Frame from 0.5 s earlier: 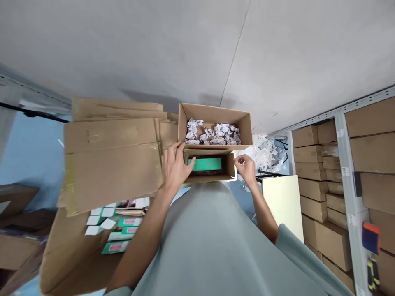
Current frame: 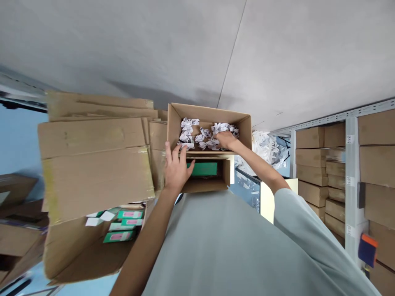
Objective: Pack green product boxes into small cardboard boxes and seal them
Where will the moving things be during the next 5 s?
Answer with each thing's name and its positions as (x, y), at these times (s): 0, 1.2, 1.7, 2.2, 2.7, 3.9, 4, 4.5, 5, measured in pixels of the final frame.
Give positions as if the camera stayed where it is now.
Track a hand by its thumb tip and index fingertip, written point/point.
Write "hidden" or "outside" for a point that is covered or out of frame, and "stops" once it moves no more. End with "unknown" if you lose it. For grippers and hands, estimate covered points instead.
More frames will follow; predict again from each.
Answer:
small cardboard box: (206, 173) (203, 173) (205, 171) (204, 171) (202, 175) (251, 203) (270, 213) (294, 242) (291, 240)
green product box: (202, 169) (202, 169) (202, 169) (202, 169) (202, 169) (242, 197) (261, 206) (287, 232) (285, 229)
crumpled white paper wad: hidden (213, 165) (202, 169) (202, 169) (202, 169) (241, 199) (258, 207) (284, 233) (282, 230)
crumpled white paper wad: hidden hidden (207, 133) (205, 134) (212, 172) (253, 209) (271, 219) (295, 249) (291, 245)
left hand: (192, 160)/(186, 145) (186, 157)/(187, 149) (186, 155)/(187, 146) (185, 155)/(187, 146) (187, 162)/(181, 143) (232, 203)/(230, 202) (256, 207)/(254, 205) (291, 231)/(287, 227) (286, 237)/(286, 228)
right hand: (218, 147)/(217, 141) (214, 174)/(213, 164) (212, 139)/(210, 129) (206, 130)/(204, 130) (218, 175)/(216, 172) (267, 216)/(263, 216) (281, 231)/(277, 231) (289, 265)/(285, 262) (284, 256)/(285, 251)

